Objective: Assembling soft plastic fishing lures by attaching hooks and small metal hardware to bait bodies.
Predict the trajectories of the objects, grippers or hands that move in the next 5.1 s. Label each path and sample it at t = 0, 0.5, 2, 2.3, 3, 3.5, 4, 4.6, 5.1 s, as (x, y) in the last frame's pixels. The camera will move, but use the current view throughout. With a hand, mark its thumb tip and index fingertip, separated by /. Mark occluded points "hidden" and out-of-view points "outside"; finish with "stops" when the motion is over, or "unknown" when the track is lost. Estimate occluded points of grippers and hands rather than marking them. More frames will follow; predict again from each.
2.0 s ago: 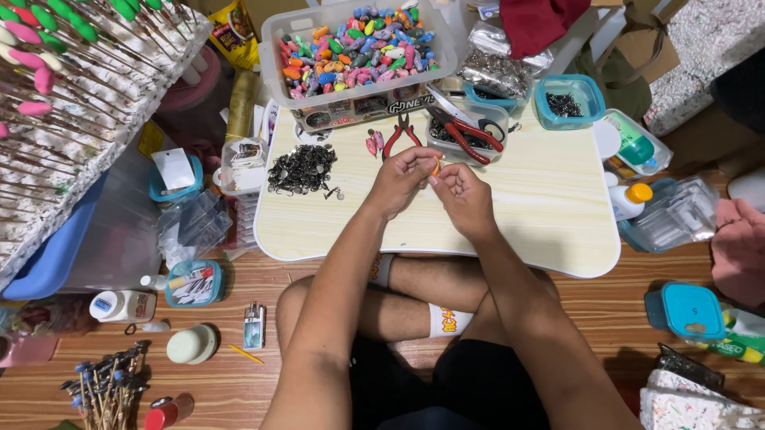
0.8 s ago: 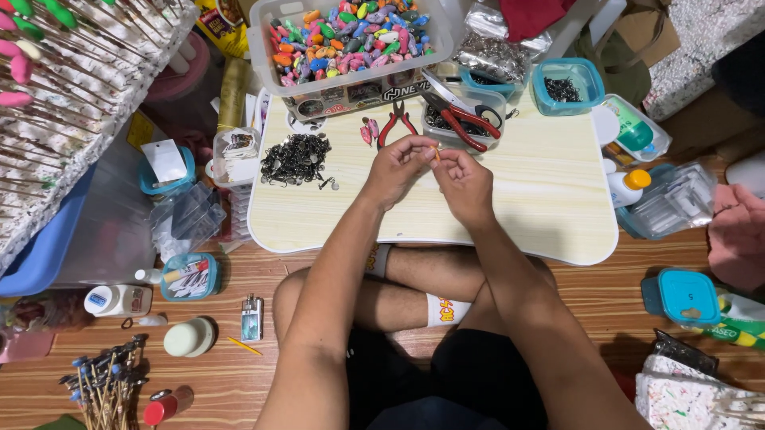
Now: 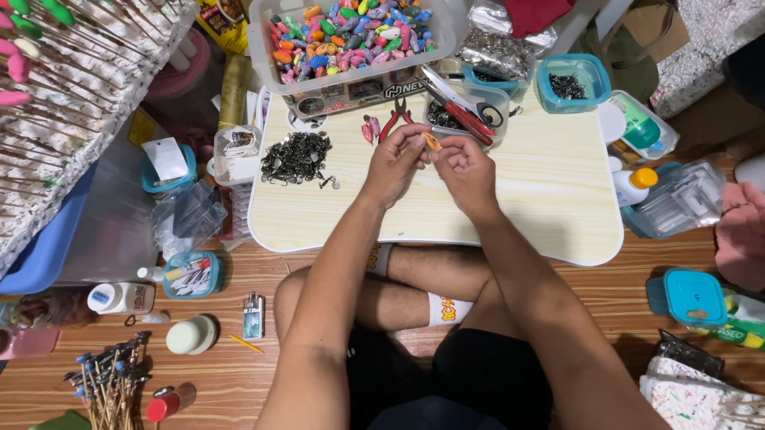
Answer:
left hand: (424, 138)/(430, 128) (437, 147)/(433, 131) (428, 141)/(434, 126) (428, 143)/(436, 128) (434, 143)/(432, 131) (433, 144)/(431, 142) (423, 141)/(426, 145) (421, 137)/(425, 144) (432, 143)/(439, 131)
right hand: (434, 158)/(440, 144) (438, 154)/(442, 143) (429, 161)/(439, 154) (434, 155)/(433, 155) (437, 153)/(434, 154) (434, 155)/(433, 155) (429, 162)/(429, 167) (432, 163)/(433, 172) (434, 158)/(434, 160)

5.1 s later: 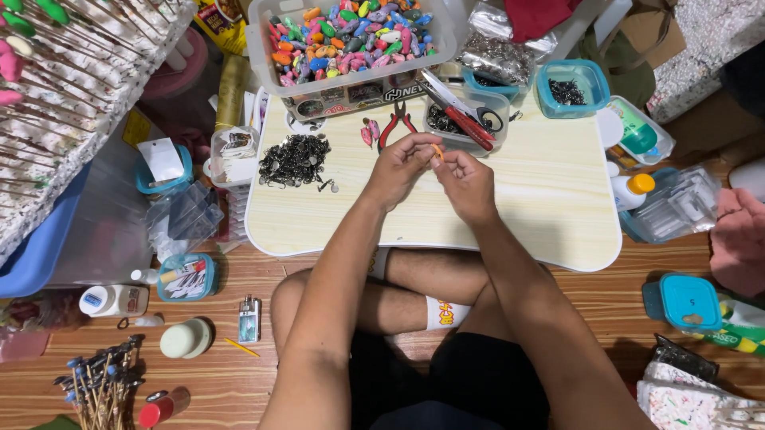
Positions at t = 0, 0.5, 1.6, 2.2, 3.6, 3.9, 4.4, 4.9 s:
orange soft lure body: (438, 152) (435, 151) (429, 146) (416, 97) hidden hidden (410, 103) (412, 103)
large red-handled long-nose pliers: (458, 118) (458, 118) (458, 118) (454, 109) (483, 85) (484, 87) (475, 81) (474, 74)
left hand: (433, 146)/(440, 134) (432, 142)/(437, 131) (423, 141)/(430, 129) (421, 73)/(421, 56) (427, 82)/(435, 71) (437, 93)/(442, 75) (438, 88)/(443, 64) (443, 87)/(444, 67)
right hand: (435, 162)/(435, 163) (429, 165)/(441, 159) (439, 164)/(447, 161) (452, 124)/(464, 98) (493, 100)/(493, 92) (491, 102)/(491, 91) (462, 98)/(471, 84) (458, 94)/(465, 80)

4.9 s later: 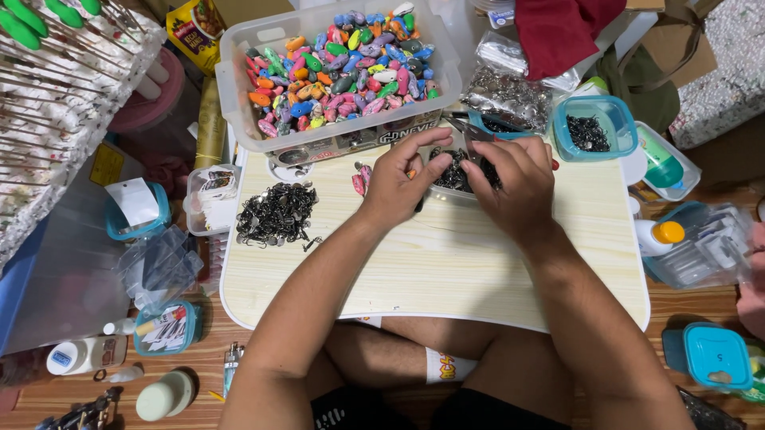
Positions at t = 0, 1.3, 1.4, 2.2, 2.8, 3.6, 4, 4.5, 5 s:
orange soft lure body: (411, 174) (399, 160) hidden hidden hidden hidden hidden hidden hidden
black-handled scissors: (471, 153) (523, 108) (534, 100) stops
left hand: (447, 158)/(447, 134) (431, 143)/(429, 118) (435, 148)/(434, 129) (441, 161)/(444, 146) (440, 162)/(444, 147) (445, 163)/(447, 149) stops
right hand: (463, 162)/(471, 145) (511, 133)/(536, 137) (522, 126)/(549, 129) (523, 124)/(546, 133) (559, 123)/(567, 127) (561, 140)/(579, 125) (567, 138)/(585, 125) (553, 149)/(573, 130) (551, 138)/(566, 130)

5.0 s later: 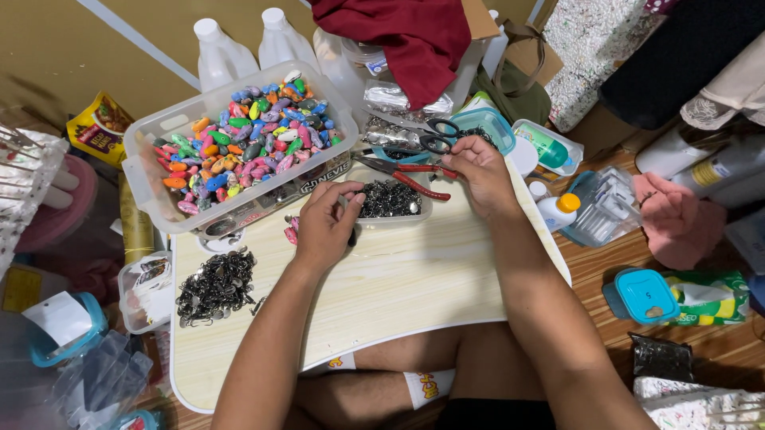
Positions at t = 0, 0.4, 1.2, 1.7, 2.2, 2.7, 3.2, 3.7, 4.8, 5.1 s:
orange soft lure body: hidden hidden (324, 212) hidden hidden hidden (321, 209) (323, 212) (351, 230) (344, 224)
left hand: (363, 198)/(362, 188) (362, 198)/(361, 189) (357, 196)/(356, 181) (303, 176)/(300, 164) (321, 179)/(317, 166) (338, 188)/(328, 183) (354, 193)/(345, 179) (355, 193)/(350, 180) (387, 224)/(379, 190) (379, 216)/(374, 197)
right hand: (444, 159)/(453, 150) (449, 155)/(452, 146) (363, 193)/(361, 190) (343, 266)/(335, 250) (345, 261)/(352, 259) (386, 194)/(383, 193) (412, 184)/(398, 189) (436, 192)/(413, 197) (381, 231)/(374, 224) (391, 212)/(380, 202)

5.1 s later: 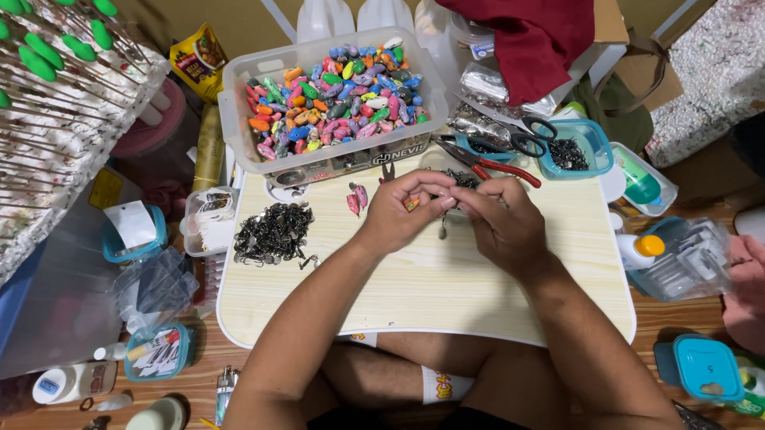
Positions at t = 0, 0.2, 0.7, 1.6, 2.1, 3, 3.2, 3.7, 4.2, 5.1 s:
orange soft lure body: (411, 203) (408, 200) hidden hidden hidden hidden hidden (408, 165) (405, 158) (413, 158)
large red-handled long-nose pliers: (478, 165) (478, 165) (478, 165) (478, 165) (478, 165) (509, 171) (515, 181) stops
clear tub of black hooks: (458, 179) (458, 179) (458, 179) (458, 179) (456, 190) (497, 198) (507, 208) stops
hook with spinner blade: (443, 225) (444, 210) (441, 216) (488, 210) (515, 206) hidden hidden (451, 218) (434, 211) (441, 203)
left hand: (449, 204)/(449, 183) (447, 199)/(447, 179) (441, 192)/(446, 195) (430, 175)/(431, 169) (423, 183)/(414, 176) (455, 220)/(450, 187) (414, 197)/(435, 170) (423, 166)/(400, 139) (410, 156)/(409, 140) (402, 154)/(408, 136)
right hand: (465, 202)/(456, 189) (467, 197)/(465, 184) (463, 200)/(460, 193) (495, 171)/(501, 172) (563, 161)/(567, 156) (532, 197)/(543, 189) (568, 176)/(538, 178) (454, 168)/(443, 164) (441, 169)/(430, 164) (465, 162)/(454, 157)

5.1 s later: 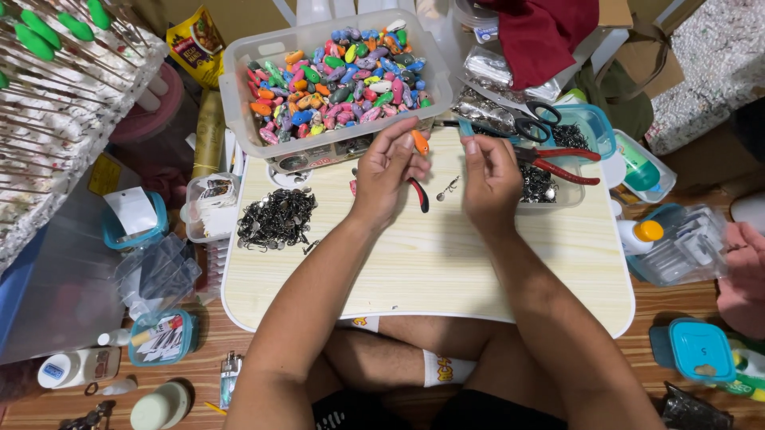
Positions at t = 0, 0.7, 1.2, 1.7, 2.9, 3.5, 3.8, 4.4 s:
orange soft lure body: (420, 142) (401, 148) hidden hidden (425, 158) (421, 150) stops
small red-and-black pliers: (417, 189) (417, 189) (417, 189) (442, 166) (451, 138) stops
hook with spinner blade: (447, 189) (463, 195) (475, 200) (485, 192) hidden hidden hidden hidden
left hand: (408, 139)/(415, 120) (394, 133)/(405, 120) (392, 190)/(380, 191) (423, 174)/(405, 180) (428, 163)/(434, 133) (408, 147)/(418, 126) stops
right hand: (472, 146)/(461, 142) (452, 164)/(451, 153) (482, 153)/(481, 144) (508, 144)/(506, 136) (467, 156)/(464, 144) (444, 174)/(444, 164) (441, 177)/(443, 168) (442, 177)/(444, 170)

